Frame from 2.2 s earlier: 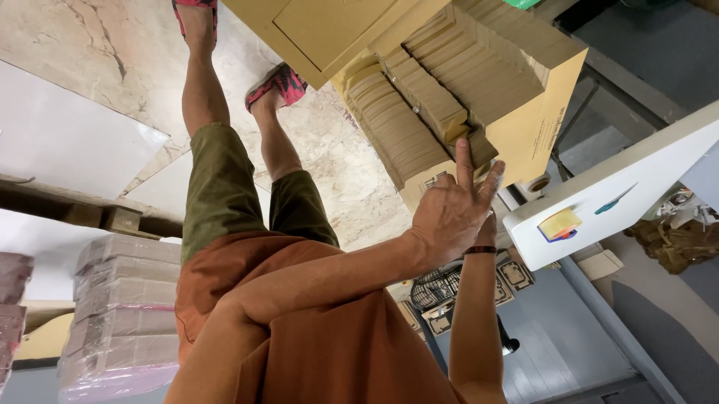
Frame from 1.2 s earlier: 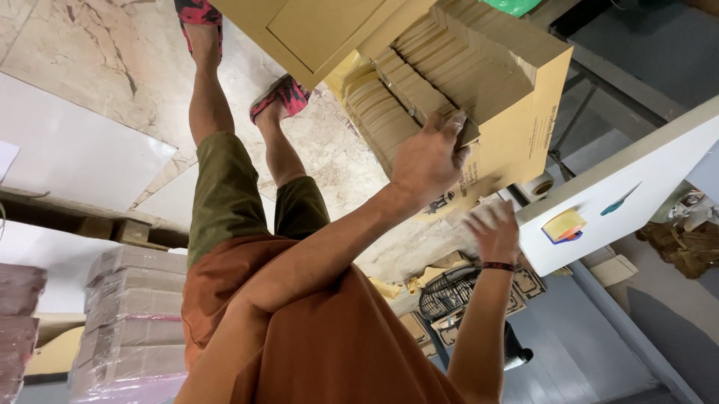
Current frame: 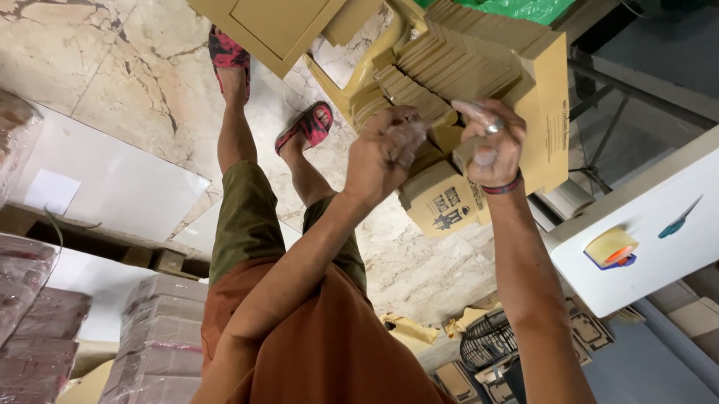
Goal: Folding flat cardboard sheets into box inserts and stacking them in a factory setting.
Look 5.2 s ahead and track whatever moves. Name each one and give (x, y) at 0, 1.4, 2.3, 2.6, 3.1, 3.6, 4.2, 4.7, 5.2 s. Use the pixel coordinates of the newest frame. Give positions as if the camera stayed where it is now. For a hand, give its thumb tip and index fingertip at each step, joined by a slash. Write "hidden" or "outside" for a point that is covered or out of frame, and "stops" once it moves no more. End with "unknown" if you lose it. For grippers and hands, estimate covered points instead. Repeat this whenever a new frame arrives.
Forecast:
single printed cardboard box blank: hidden hidden (360, 140) (336, 141) hidden (102, 242) (374, 198) (610, 176) (665, 152)
tall stack of cardboard box blanks: (489, 118) (539, 175) (495, 143) (497, 142) (493, 165) stops
left hand: (424, 147)/(436, 130) (463, 157)/(492, 143) (311, 192)/(335, 162) (206, 262)/(196, 224) unknown
right hand: (489, 158)/(455, 101) (565, 230)/(524, 164) (419, 121)/(429, 106) (413, 104)/(434, 97) unknown

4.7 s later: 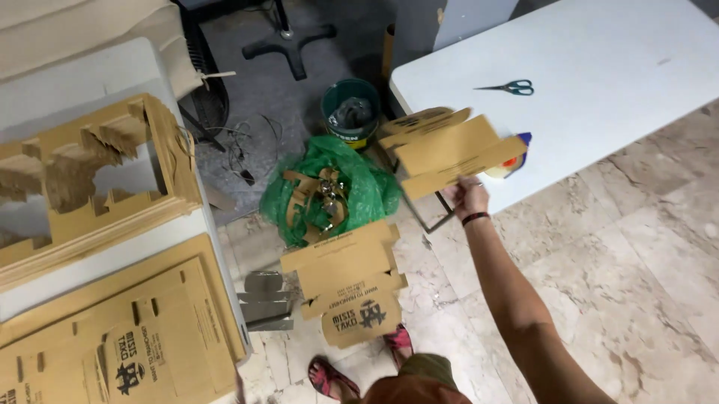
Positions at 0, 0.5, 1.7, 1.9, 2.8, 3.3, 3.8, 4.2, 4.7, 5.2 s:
single printed cardboard box blank: (449, 148) (443, 110) (443, 110) (443, 110) (443, 110) (443, 110) hidden hidden hidden hidden
tall stack of cardboard box blanks: (348, 281) (348, 281) (354, 275) (353, 271) (297, 298) stops
stack of large die-cut cardboard sheets: (112, 348) (112, 348) (112, 348) (112, 348) (112, 348) (101, 358) (110, 348) (112, 341) (99, 340) (89, 341)
right hand: (459, 176)/(462, 179) (430, 185)/(430, 188) (407, 285)/(409, 280) (411, 282)/(413, 272) (227, 367)/(254, 353) (234, 357)/(260, 356) (254, 357)/(259, 354) (242, 363)/(242, 359) (214, 351)/(197, 359) (181, 355)/(183, 353)

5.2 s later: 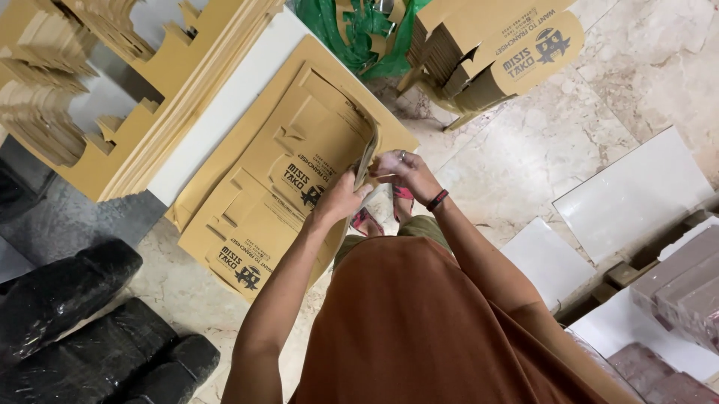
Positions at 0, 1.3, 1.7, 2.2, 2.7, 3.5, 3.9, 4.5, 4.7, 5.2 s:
stack of large die-cut cardboard sheets: (281, 185) (266, 196) (257, 192) (236, 196) (183, 199) (303, 200) (300, 191) (302, 196) (298, 195) (297, 191)
left hand: (373, 188)/(361, 182) (319, 170)/(321, 196) (274, 192)/(275, 213) (206, 211)/(217, 225) (131, 245)/(146, 270) (431, 208)/(418, 185) (396, 168)/(360, 146) (407, 153)/(353, 136) (403, 155)/(353, 132) (362, 207)/(368, 169)
right hand: (384, 157)/(378, 159) (379, 152)/(386, 138) (363, 147)/(363, 141) (309, 216)/(312, 206) (305, 112)/(306, 123) (416, 169)/(422, 169) (417, 170)/(425, 176) (418, 173)/(437, 181) (407, 177)/(423, 187) (376, 197)/(385, 217)

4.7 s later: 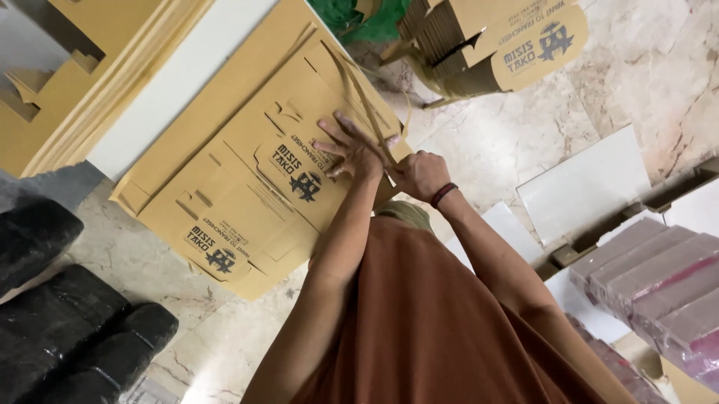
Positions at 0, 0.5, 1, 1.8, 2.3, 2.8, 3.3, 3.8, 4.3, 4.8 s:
left hand: (387, 141)/(335, 111) (341, 193)/(349, 154) (348, 193)/(369, 153) (333, 174)/(364, 145) (345, 183)/(366, 142) (352, 167)/(370, 152) (341, 170)/(366, 165) (317, 178)/(350, 164) (320, 185)/(349, 157) (297, 180)/(327, 145)
right hand: (391, 167)/(405, 177) (358, 188)/(363, 204) (361, 191)/(364, 193) (336, 198)/(344, 195) (353, 188)/(350, 188) (359, 183)/(357, 191) (349, 177)/(349, 188) (341, 182)/(355, 187) (321, 212)/(323, 208) (333, 205)/(335, 201)

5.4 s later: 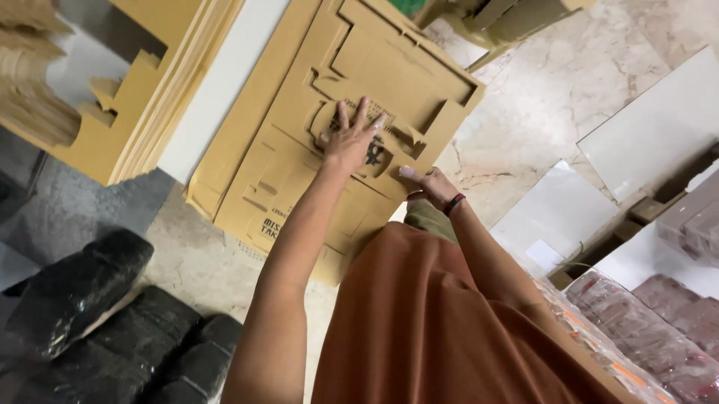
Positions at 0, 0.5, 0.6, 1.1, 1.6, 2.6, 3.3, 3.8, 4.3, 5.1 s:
stack of large die-cut cardboard sheets: (326, 157) (322, 151) (322, 151) (306, 171) (299, 187) (317, 159) (334, 150) stops
thin bundle of cardboard box blanks: hidden (411, 90) (411, 90) (398, 96) (428, 77) outside outside outside outside outside
left hand: (357, 158)/(382, 120) (445, 128)/(437, 103) (443, 113)/(432, 93) (352, 140)/(380, 150) (345, 164)/(375, 174) (509, 73)/(469, 49) outside (535, 15)/outside (517, 5)/outside (421, 191)/(412, 196)
right hand: (401, 168)/(402, 170) (467, 109)/(450, 120) (495, 83)/(480, 84) (434, 100)/(444, 103) (458, 92)/(462, 99) outside outside outside outside outside

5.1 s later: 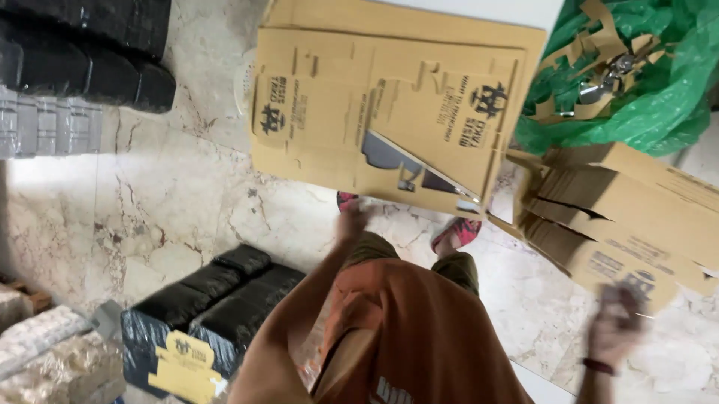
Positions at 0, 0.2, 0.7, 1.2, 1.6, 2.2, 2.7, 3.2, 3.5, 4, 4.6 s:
stack of large die-cut cardboard sheets: (376, 118) (376, 118) (363, 103) (371, 103) (363, 103) (360, 98) (355, 97) (360, 108) stops
left hand: (370, 210)/(363, 205) (265, 172)/(263, 187) (250, 153)/(243, 134) (357, 141)/(332, 104) (349, 144)/(330, 92) (350, 154)/(340, 94) (345, 156)/(341, 96) (296, 130)/(339, 124) (295, 145)/(341, 135) (306, 132)/(342, 134) (298, 128)/(323, 151)
right hand: (623, 297)/(622, 289) (437, 236)/(422, 230) (360, 170)/(373, 170) (350, 159)/(365, 173) (335, 156)/(341, 161) (343, 161)/(331, 185) (329, 158)/(311, 174) (304, 145)/(306, 161) (306, 155)/(311, 162) (299, 153)/(303, 157) (303, 150)/(299, 160)

